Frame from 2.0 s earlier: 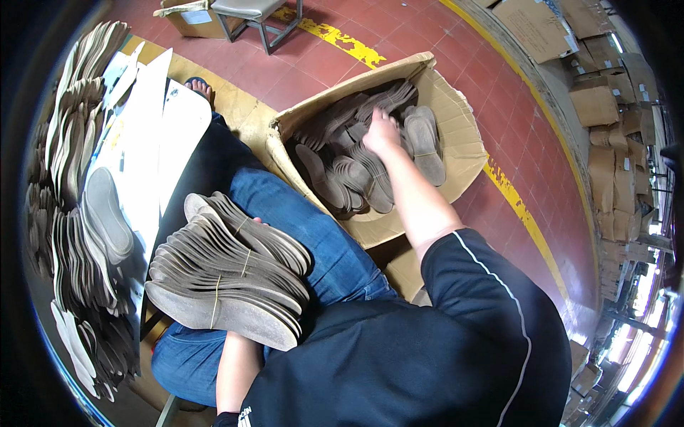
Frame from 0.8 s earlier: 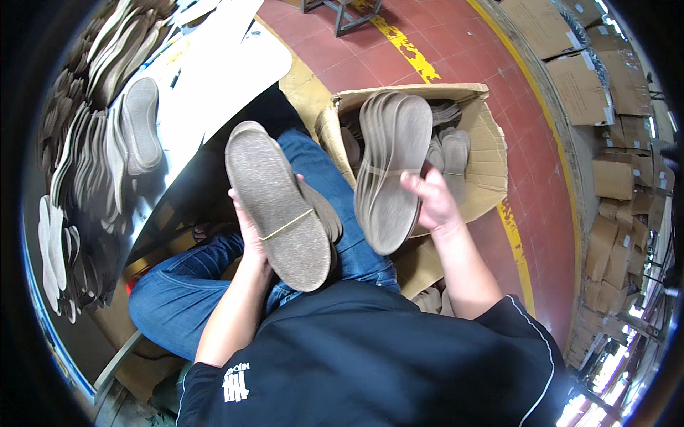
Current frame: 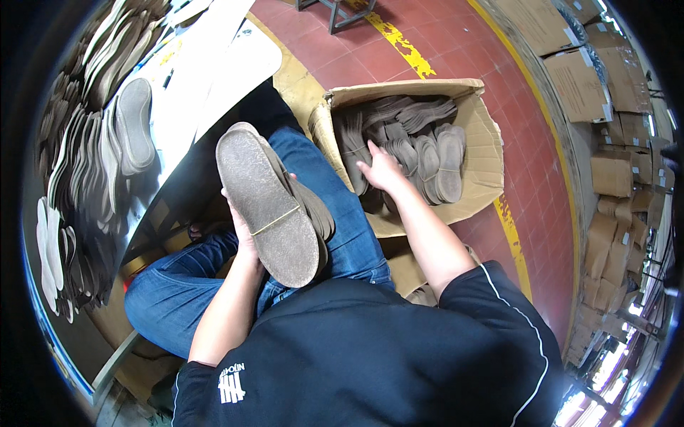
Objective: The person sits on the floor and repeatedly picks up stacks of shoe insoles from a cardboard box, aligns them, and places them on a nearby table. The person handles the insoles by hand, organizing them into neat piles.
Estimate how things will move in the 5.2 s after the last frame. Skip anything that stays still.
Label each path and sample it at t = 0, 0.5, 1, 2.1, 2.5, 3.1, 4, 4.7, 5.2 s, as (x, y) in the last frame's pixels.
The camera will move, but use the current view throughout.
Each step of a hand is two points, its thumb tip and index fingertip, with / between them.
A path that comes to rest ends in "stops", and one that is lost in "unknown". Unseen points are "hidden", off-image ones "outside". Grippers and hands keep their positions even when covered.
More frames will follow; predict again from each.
banded bundle of brown insoles: (267, 208) (283, 204) (294, 202) (394, 123) (394, 129) stops
banded bundle of brown insoles: (311, 210) (234, 156) (218, 169) (258, 199) (300, 192) (447, 161) (401, 184) (382, 204) (382, 205)
left hand: (218, 188)/(273, 167) (228, 186)/(282, 167) (249, 180)/(282, 167) (291, 188)/(292, 178) (315, 186)/(318, 167) (329, 235)/(325, 192) stops
right hand: (360, 166)/(376, 143) (309, 212)/(314, 164) (292, 209)/(294, 171) (383, 140)/(396, 131) (315, 177)/(323, 149) (452, 150)/(457, 153) (408, 197)/(417, 165) (402, 205)/(386, 192) (399, 208)/(387, 192)

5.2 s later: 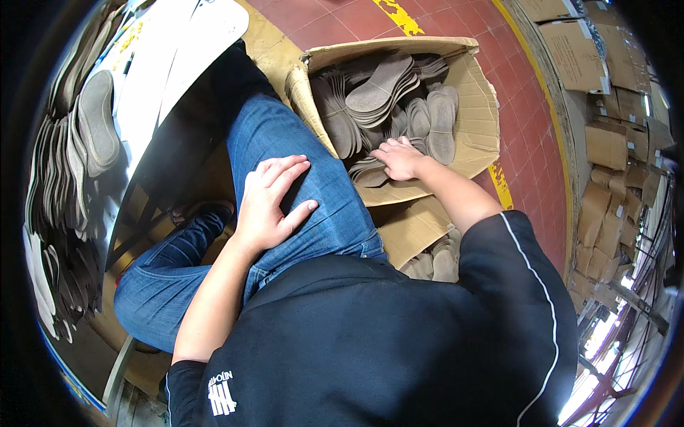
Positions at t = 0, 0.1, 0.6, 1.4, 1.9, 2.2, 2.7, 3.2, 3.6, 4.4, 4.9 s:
banded bundle of brown insoles: (382, 90) (382, 90) (382, 90) (409, 100) (389, 148) (423, 135) (439, 126) stops
banded bundle of brown insoles: (371, 171) (368, 171) (371, 171) (387, 165) (387, 165) (387, 165) (387, 165) (387, 165) (387, 165) hidden hidden
left hand: (313, 205)/(306, 164) (312, 205)/(306, 165) (313, 204)/(306, 166) (312, 201)/(305, 166) (306, 201)/(303, 165) (306, 202)/(302, 167) (306, 203)/(303, 167) (306, 205)/(304, 167) (308, 203)/(305, 166) (273, 267)/(295, 220) outside
right hand: (389, 172)/(375, 155) (379, 174)/(370, 154) (368, 163)/(371, 137) (408, 109)/(414, 86) (399, 162)/(390, 136) (421, 152)/(439, 124) (465, 115)/(479, 103) (451, 103)/(471, 103) (452, 119)/(471, 110) (359, 145)/(363, 131) (339, 131)/(343, 125)

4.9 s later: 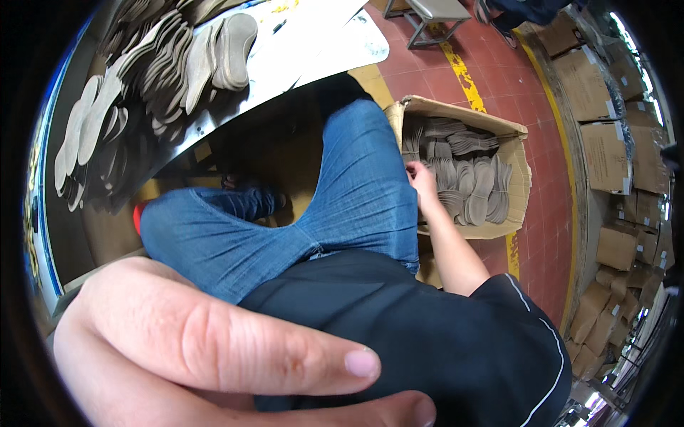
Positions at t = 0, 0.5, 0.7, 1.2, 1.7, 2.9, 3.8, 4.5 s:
right hand: (402, 169)/(406, 166) (414, 154)/(401, 164) (409, 132)/(391, 139) (327, 50)/(343, 24) (216, 95)/(217, 63) (223, 70)/(264, 41) (228, 59)/(264, 36) (251, 36)/(258, 33)

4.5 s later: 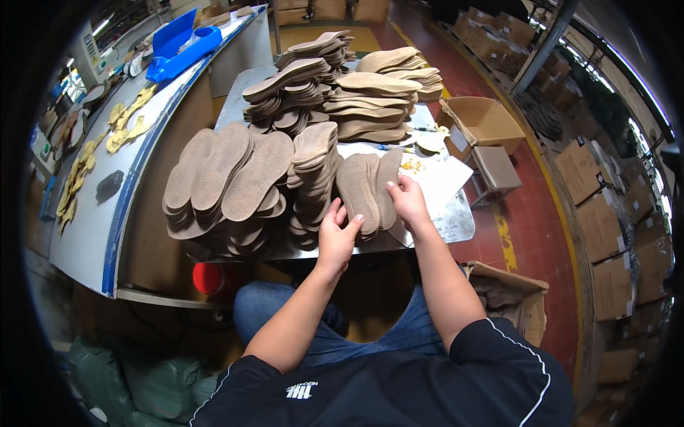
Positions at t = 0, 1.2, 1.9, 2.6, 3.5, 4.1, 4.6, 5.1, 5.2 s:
stack of brown insoles: (369, 190) (371, 193) (398, 212) (380, 236) (389, 240) (368, 241) (374, 242) (367, 241) (365, 240)
stack of dark brown insoles: (285, 79) (285, 79) (285, 79) (285, 79) (285, 79) (285, 79) (279, 80) (314, 92) (338, 119)
left hand: (360, 214)/(340, 199) (367, 226)/(360, 204) (366, 218)/(357, 197) (382, 232)/(362, 211) (381, 239)/(367, 211) (380, 234)/(395, 234) (394, 236)/(399, 238) (380, 234)/(391, 237) (376, 235)/(389, 236)
right hand: (384, 183)/(386, 180) (374, 189)/(383, 191) (394, 224)/(386, 220) (371, 255)/(379, 228) (389, 265)/(394, 238) (350, 101)/(358, 84) (308, 84)/(298, 67) (355, 115)/(336, 92) (373, 144)/(355, 118)

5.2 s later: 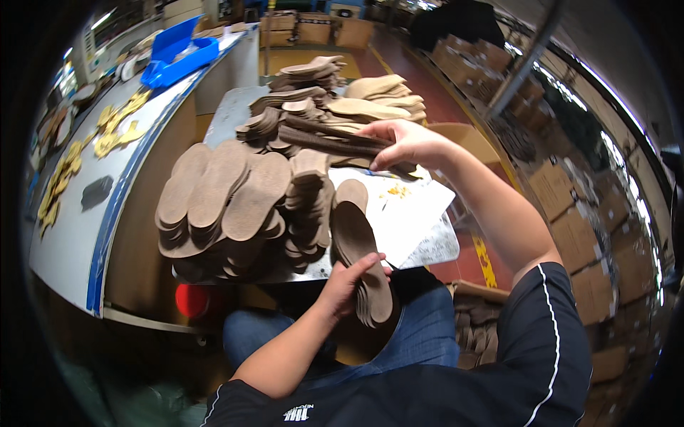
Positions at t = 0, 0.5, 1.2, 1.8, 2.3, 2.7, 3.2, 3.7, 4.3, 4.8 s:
stack of brown insoles: (361, 262) (361, 267) (356, 255) (363, 270) (360, 275) (367, 280) (383, 299) (383, 304) stops
stack of dark brown insoles: (340, 143) (411, 198) hidden hidden hidden hidden hidden hidden hidden hidden
left hand: (372, 256)/(382, 257) (370, 263)/(372, 250) (360, 264)/(364, 255) (354, 269)/(366, 261) (352, 273)/(359, 266) (364, 266)/(367, 267) (396, 297)/(382, 280) (393, 298)/(380, 286) (400, 300)/(379, 288) (393, 296)/(378, 285)
right hand: (372, 168)/(353, 143) (424, 240)/(421, 200) (360, 304)/(388, 256) (393, 205)/(396, 203) (400, 200)/(402, 197) (408, 249)/(403, 253) (404, 297)/(405, 287) (404, 311)/(406, 304) (409, 301)/(409, 299) (400, 297)/(399, 296)

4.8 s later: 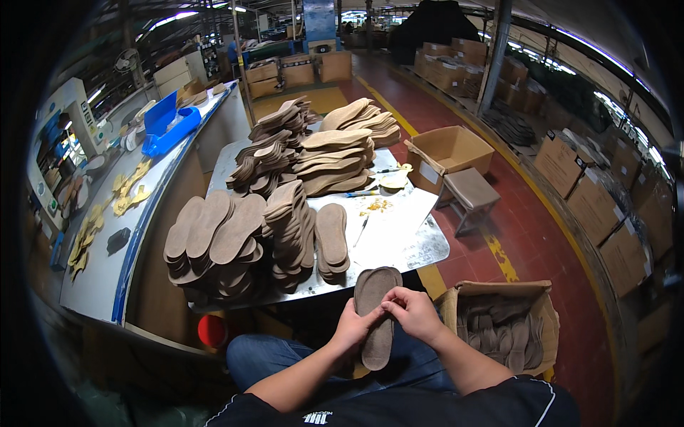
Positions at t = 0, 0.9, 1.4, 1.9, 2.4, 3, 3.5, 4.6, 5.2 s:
stack of brown insoles: (377, 316) (404, 334) (382, 320) (493, 328) (524, 335) (491, 346) (517, 304) hidden hidden
yellow rubber band: (387, 310) (397, 311) (385, 325) (499, 320) (527, 330) hidden hidden hidden hidden
left hand: (383, 305)/(372, 298) (391, 336)/(402, 316) (384, 299)/(385, 297) (388, 333)/(388, 318) (356, 346)/(358, 322) (345, 348)/(339, 325) (345, 350)/(340, 327) (317, 266)/(322, 264) (340, 271)/(319, 255)
right hand: (384, 304)/(386, 304) (408, 303)/(404, 303) (432, 326)/(426, 333) (491, 328)/(490, 330) (530, 337)/(520, 335) (498, 341)/(490, 339) (493, 307)/(492, 314) (351, 278)/(351, 267) (325, 239)/(358, 218)

